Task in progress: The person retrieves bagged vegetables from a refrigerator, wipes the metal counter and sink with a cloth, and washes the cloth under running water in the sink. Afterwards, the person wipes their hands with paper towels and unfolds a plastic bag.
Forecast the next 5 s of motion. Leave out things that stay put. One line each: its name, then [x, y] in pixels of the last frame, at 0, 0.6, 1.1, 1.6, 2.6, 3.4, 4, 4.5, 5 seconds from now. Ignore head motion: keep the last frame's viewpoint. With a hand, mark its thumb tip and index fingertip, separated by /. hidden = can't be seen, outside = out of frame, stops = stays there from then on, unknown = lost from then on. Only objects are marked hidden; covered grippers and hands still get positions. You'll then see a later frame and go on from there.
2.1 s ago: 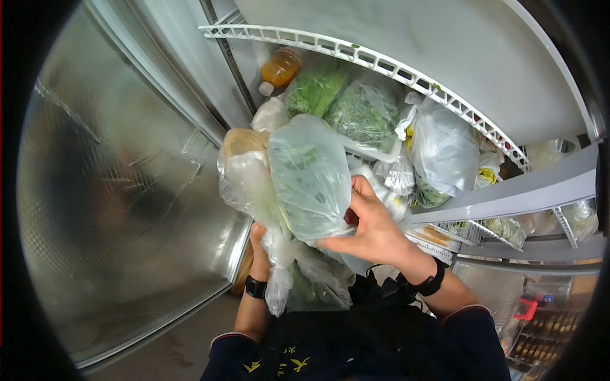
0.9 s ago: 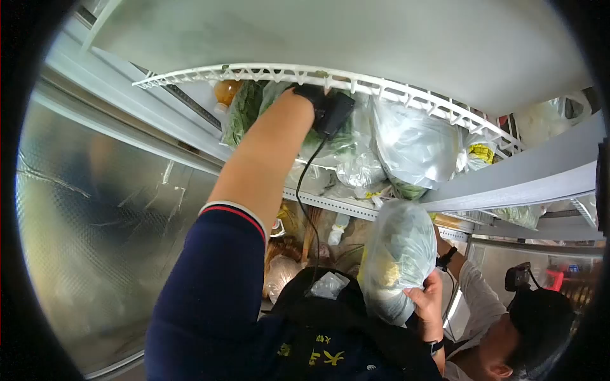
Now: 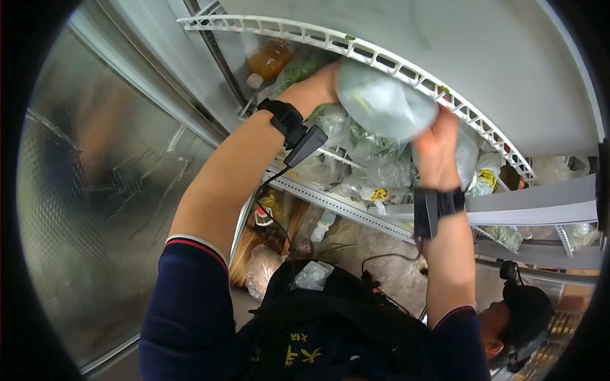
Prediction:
large pale green bag with yellow label: [384, 100] [372, 97] stops
small pale green bag with yellow label: [323, 227] [323, 227] [323, 227] [323, 227] [315, 220] [391, 189] [411, 161] hidden hidden
left hand: [366, 90]/[369, 77] [343, 61]/[333, 52] [305, 147]/[301, 136] [307, 266]/[294, 258] [303, 262]/[291, 254] [376, 227]/[370, 200] [398, 201]/[398, 168] [416, 128]/[415, 117] [441, 146]/[434, 136]
right hand: [441, 90]/[424, 78] [420, 160]/[430, 143] [351, 251]/[350, 245] [332, 236]/[332, 233] [321, 230]/[320, 226] [415, 244]/[411, 233] [455, 142]/[469, 127] [462, 149]/[472, 134] [427, 156]/[438, 138]

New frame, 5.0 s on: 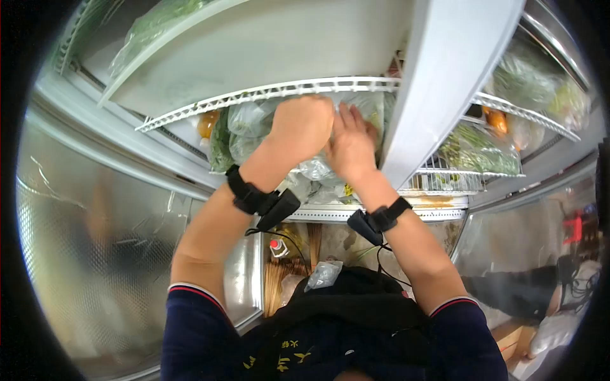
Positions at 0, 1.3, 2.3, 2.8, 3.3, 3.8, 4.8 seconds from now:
clear bag of long green stalks: [477, 150] [472, 146] [453, 222] [456, 285] hidden hidden [505, 372]
glass refrigerator door: [105, 252] [105, 252] [105, 252] [105, 252] [88, 329] [89, 309] [138, 283]
glass refrigerator door: [524, 252] [524, 252] [524, 252] [524, 252] [524, 252] [524, 252] [560, 175]
left hand: [329, 119]/[321, 114] [295, 282]/[292, 280] [444, 227]/[451, 225] [328, 246]/[332, 238] outside outside/[147, 371] [448, 319]/[402, 308]
right hand: [335, 135]/[336, 112] [486, 166]/[487, 143] [445, 262]/[479, 232] [431, 331]/[444, 302] [510, 373]/[514, 353] unknown

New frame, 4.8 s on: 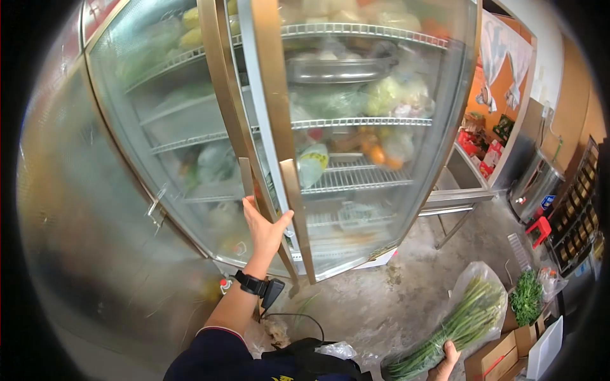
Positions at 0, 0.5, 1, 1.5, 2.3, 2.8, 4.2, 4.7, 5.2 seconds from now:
clear bag of long green stalks: [453, 324] [479, 338] [459, 373] hidden hidden hidden hidden hidden hidden
glass refrigerator door: [172, 143] [178, 111] hidden hidden hidden hidden hidden hidden hidden
glass refrigerator door: [367, 133] [367, 112] [378, 150] hidden hidden hidden hidden hidden hidden
left hand: [288, 211]/[252, 194] [295, 159]/[255, 155] [293, 156]/[280, 156] unknown
right hand: [448, 341]/[450, 330] [451, 363]/[460, 353] [451, 375]/[455, 371] unknown

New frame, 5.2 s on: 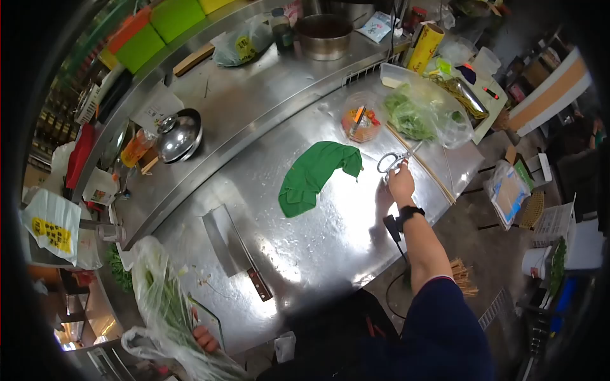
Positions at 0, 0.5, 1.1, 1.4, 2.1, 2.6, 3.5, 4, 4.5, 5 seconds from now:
clear bag of long green stalks: [172, 310] [181, 312] [180, 348] [168, 346] [156, 320] [168, 302] [185, 307] [180, 239] [179, 222] [184, 289]
scissors: [397, 160] [396, 191] [409, 150] stops
green cloth: [316, 173] [316, 173] [296, 180] [233, 222] [269, 236] [418, 193] [368, 235] [398, 201] [283, 261] [310, 143]
left hand: [184, 321]/[192, 306] [196, 317]/[202, 299] [198, 354]/[198, 340] [189, 350]/[192, 340] [177, 322]/[188, 341] [190, 316]/[198, 301] [196, 311]/[204, 301] [218, 285]/[228, 279] [220, 276]/[229, 273] [202, 311]/[208, 312]
right hand: [390, 172]/[400, 167] [403, 206]/[408, 195] [274, 173]/[284, 153] [234, 212]/[224, 206] [269, 236]/[261, 231] [413, 198]/[417, 186] [367, 253]/[367, 244] [400, 218]/[407, 206] [291, 271]/[282, 260] [304, 146]/[312, 131]

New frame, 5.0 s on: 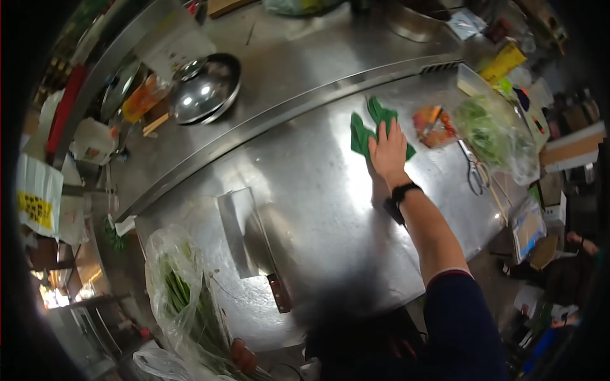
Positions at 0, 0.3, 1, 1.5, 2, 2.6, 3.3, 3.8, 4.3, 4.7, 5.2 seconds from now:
clear bag of long green stalks: [189, 300] [195, 314] [368, 198] [375, 194] stops
green cloth: [378, 133] [267, 184] [399, 287] [336, 289] [276, 269] [254, 234] [167, 289] [313, 286] [159, 312] [231, 327] [164, 335]
cleaver with wooden handle: [250, 243] [250, 243] [250, 243] [253, 237] [220, 306] [165, 369] outside [185, 374] outside [170, 378] [166, 377]
green stalk scraps: [196, 292] [196, 292] [196, 292] [196, 292] [196, 292] [196, 292] [177, 314] [169, 338] [174, 316] [190, 295] [190, 295]
left hand: [214, 337]/[224, 341] [219, 342]/[232, 352] [352, 202]/[361, 198] [286, 284]/[268, 278] [220, 375]/[225, 368] outside outside outside outside outside outside
right hand: [371, 136]/[384, 120] [261, 207]/[259, 182] [396, 304]/[399, 285] [338, 307]/[332, 287] [258, 282]/[259, 262] [256, 233]/[250, 211] [173, 290]/[160, 285] [305, 290]/[304, 274] [162, 315]/[153, 306] [230, 334]/[231, 319] [167, 331]/[158, 324]

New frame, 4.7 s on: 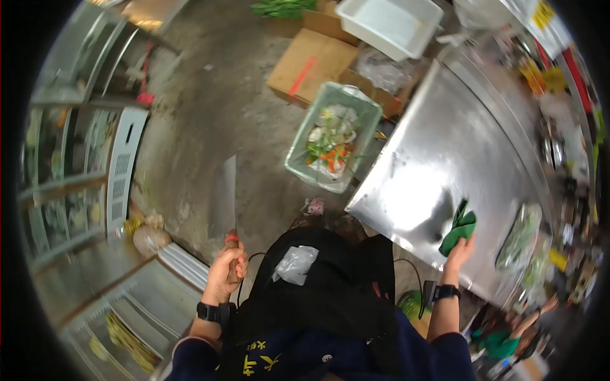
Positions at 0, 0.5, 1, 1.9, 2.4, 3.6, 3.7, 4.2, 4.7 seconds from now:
green cloth: [458, 230] [366, 162] [482, 254] [486, 270] [468, 105] [430, 179] [422, 166] [395, 116] [396, 115]
cleaver with wooden handle: [225, 203] [260, 209] [295, 194] [390, 167] [373, 130] [468, 113] stops
left hand: [240, 247]/[241, 244] [255, 253]/[255, 251] [292, 256]/[287, 255] [373, 230]/[369, 229] [383, 218]/[379, 208] [355, 176]/[352, 172] [318, 204]/[314, 202] [329, 156]/[320, 160] [318, 146]/[313, 145]
right hand: [461, 235]/[469, 226] [376, 163]/[382, 147] [478, 244]/[484, 248] [480, 267]/[487, 270] [456, 106]/[466, 96] [434, 189]/[444, 179] [416, 176]/[432, 164] [393, 126]/[401, 109] [396, 125]/[403, 109]

